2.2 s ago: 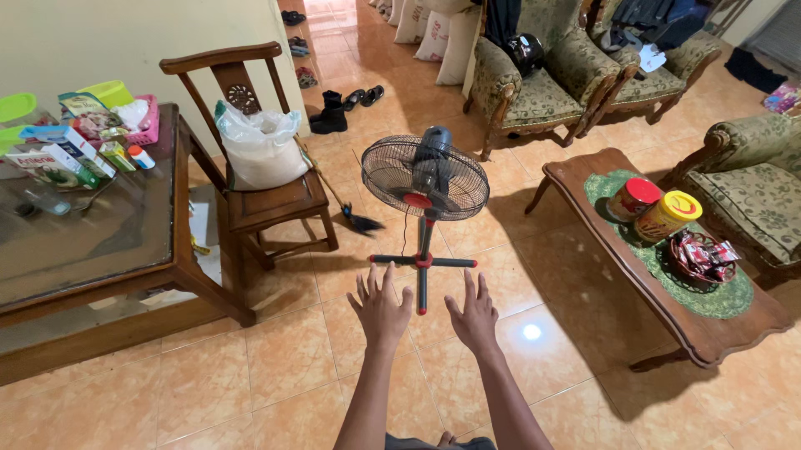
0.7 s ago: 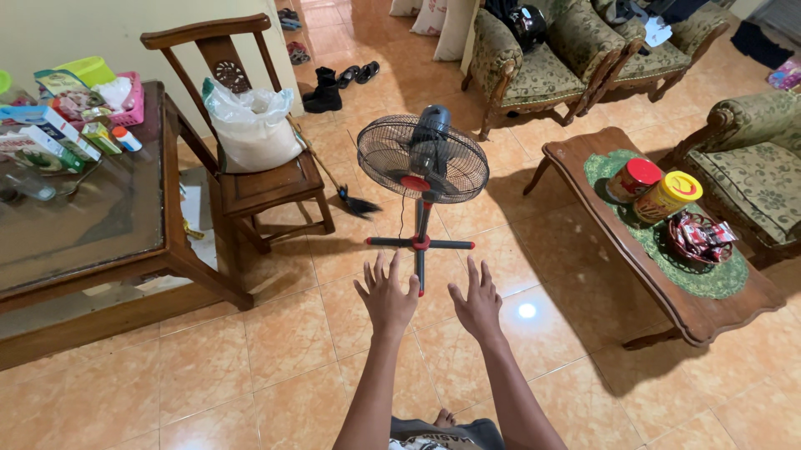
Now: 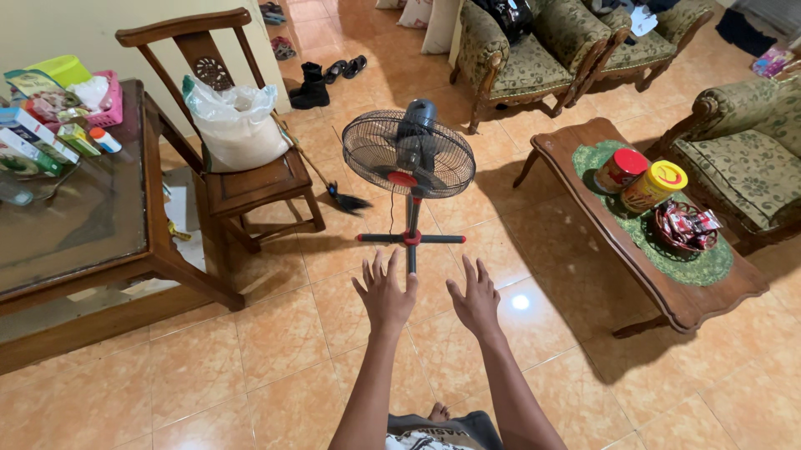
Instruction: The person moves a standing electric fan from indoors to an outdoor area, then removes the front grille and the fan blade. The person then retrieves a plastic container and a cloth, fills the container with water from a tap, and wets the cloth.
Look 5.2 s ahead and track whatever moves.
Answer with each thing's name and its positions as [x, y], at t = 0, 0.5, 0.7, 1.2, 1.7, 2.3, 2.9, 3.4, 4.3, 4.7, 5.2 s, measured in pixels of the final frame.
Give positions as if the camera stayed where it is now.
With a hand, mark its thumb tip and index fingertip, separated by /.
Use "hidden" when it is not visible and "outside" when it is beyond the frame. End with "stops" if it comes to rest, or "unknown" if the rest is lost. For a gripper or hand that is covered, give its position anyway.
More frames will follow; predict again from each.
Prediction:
left hand: [412, 275]/[394, 249] [438, 259]/[420, 232] [458, 247]/[440, 220] [495, 191]/[487, 170] [506, 92]/[499, 73] [446, 106]/[425, 110] [422, 110]/[422, 116] [425, 106]/[421, 110] [468, 94]/[455, 93] [479, 76]/[476, 76] [442, 56]/[433, 64]
right hand: [448, 283]/[465, 256] [467, 267]/[479, 239] [485, 255]/[496, 228] [506, 201]/[513, 178] [506, 113]/[506, 92] [487, 86]/[476, 79] [452, 81]/[441, 77] [403, 110]/[401, 116] [438, 68]/[438, 71] [475, 61]/[474, 65] [420, 49]/[417, 55]

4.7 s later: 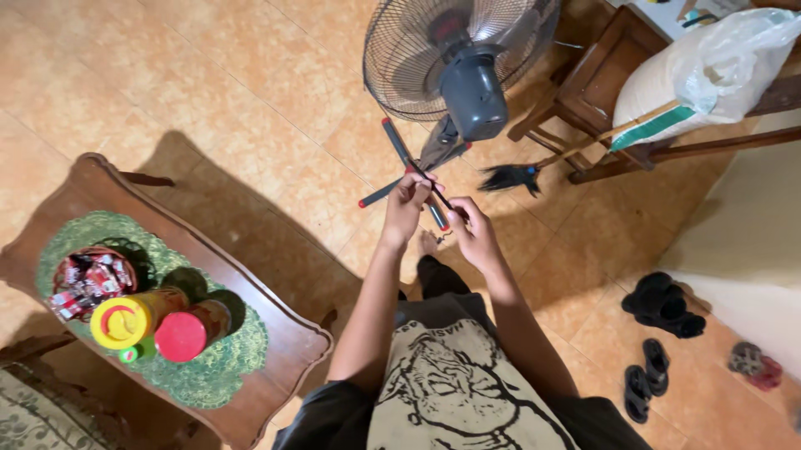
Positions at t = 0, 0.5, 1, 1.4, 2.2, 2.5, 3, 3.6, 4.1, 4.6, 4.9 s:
left hand: [427, 180]/[433, 180] [505, 166]/[509, 147] [469, 153]/[458, 147] [470, 178]/[445, 152] [408, 99]/[402, 84] [440, 83]/[446, 74] [498, 50]/[494, 36] [532, 53]/[535, 43] [467, 84]/[463, 77] [445, 144]/[448, 149] [443, 122]/[457, 122]
right hand: [450, 214]/[449, 209] [545, 122]/[542, 124] [517, 114]/[506, 119] [461, 150]/[458, 144] [449, 124]/[448, 101] [473, 89]/[462, 72] [500, 34]/[490, 24] [565, 39]/[566, 35] [518, 99]/[514, 102] [458, 136]/[459, 134] [459, 149]/[455, 143]

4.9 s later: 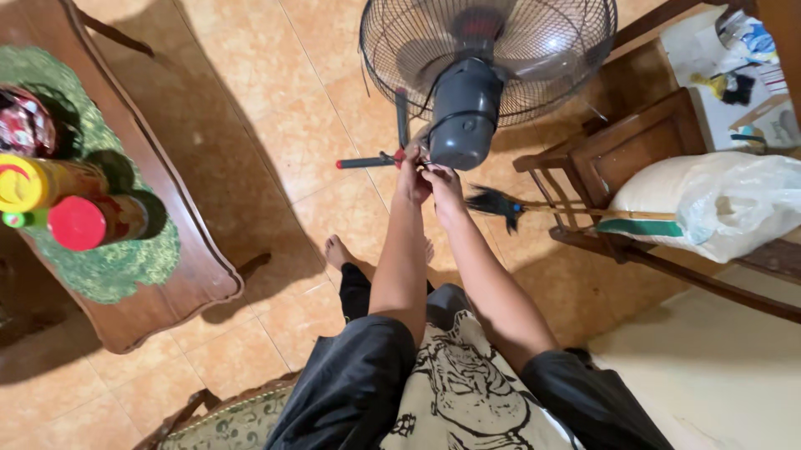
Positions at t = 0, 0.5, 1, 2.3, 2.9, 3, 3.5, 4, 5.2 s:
black standing electric fan: [468, 81] [468, 81] [468, 81] [468, 81] [468, 81] [468, 81] [468, 81] [468, 81] [446, 112]
left hand: [418, 135]/[432, 142] [400, 115]/[404, 103] [469, 109]/[482, 102] [409, 163]/[411, 139] [358, 219]/[361, 195] [354, 219]/[358, 196] [365, 192]/[365, 171] [405, 173]/[381, 137] [418, 159]/[402, 132]
right hand: [425, 170]/[426, 161] [416, 160]/[414, 151] [496, 114]/[492, 95] [499, 155]/[498, 118] [441, 227]/[447, 202] [440, 231]/[448, 205] [466, 204]/[501, 190] [457, 145]/[462, 135] [403, 149]/[441, 144]

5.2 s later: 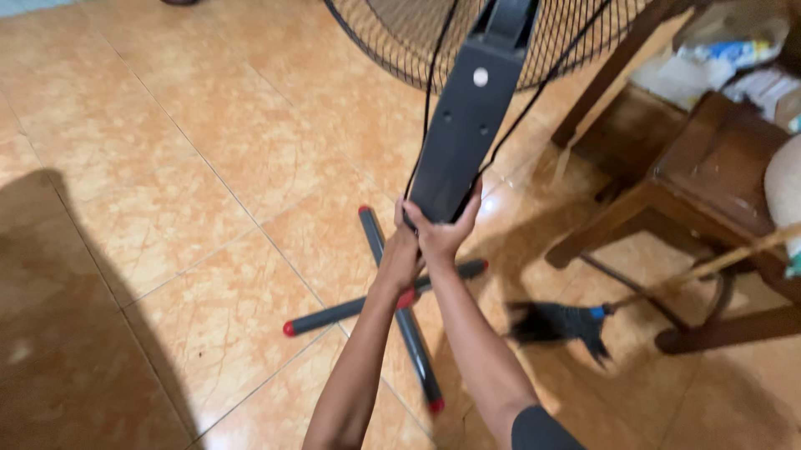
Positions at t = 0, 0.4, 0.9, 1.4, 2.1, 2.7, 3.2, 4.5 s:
black standing electric fan: [461, 131] [513, 82] outside hidden hidden hidden hidden hidden
left hand: [431, 243]/[393, 197] [454, 203]/[422, 137] outside unknown
right hand: [406, 203]/[475, 173] [451, 129]/[539, 91] unknown

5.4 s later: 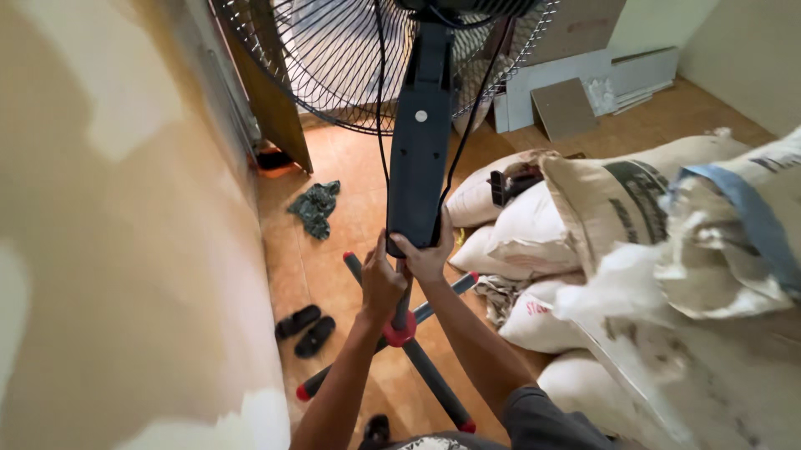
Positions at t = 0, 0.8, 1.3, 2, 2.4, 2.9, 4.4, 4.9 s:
black standing electric fan: [419, 144] outside outside outside outside outside outside outside
left hand: [404, 258]/[380, 231] [348, 64]/[336, 48] [346, 13]/outside outside outside outside outside outside
right hand: [395, 234]/[435, 202] [339, 30]/[365, 17] outside outside outside outside outside outside

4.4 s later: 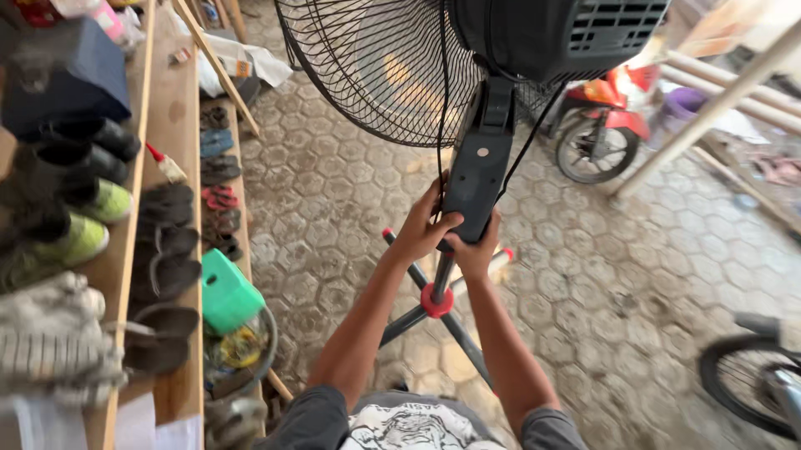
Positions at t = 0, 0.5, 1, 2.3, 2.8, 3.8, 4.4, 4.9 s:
black standing electric fan: [482, 138] outside outside outside outside outside outside outside
left hand: [460, 217]/[448, 173] [418, 53]/[406, 31] outside outside outside outside outside outside
right hand: [440, 236]/[483, 204] [407, 77]/[426, 54] outside outside outside outside outside outside

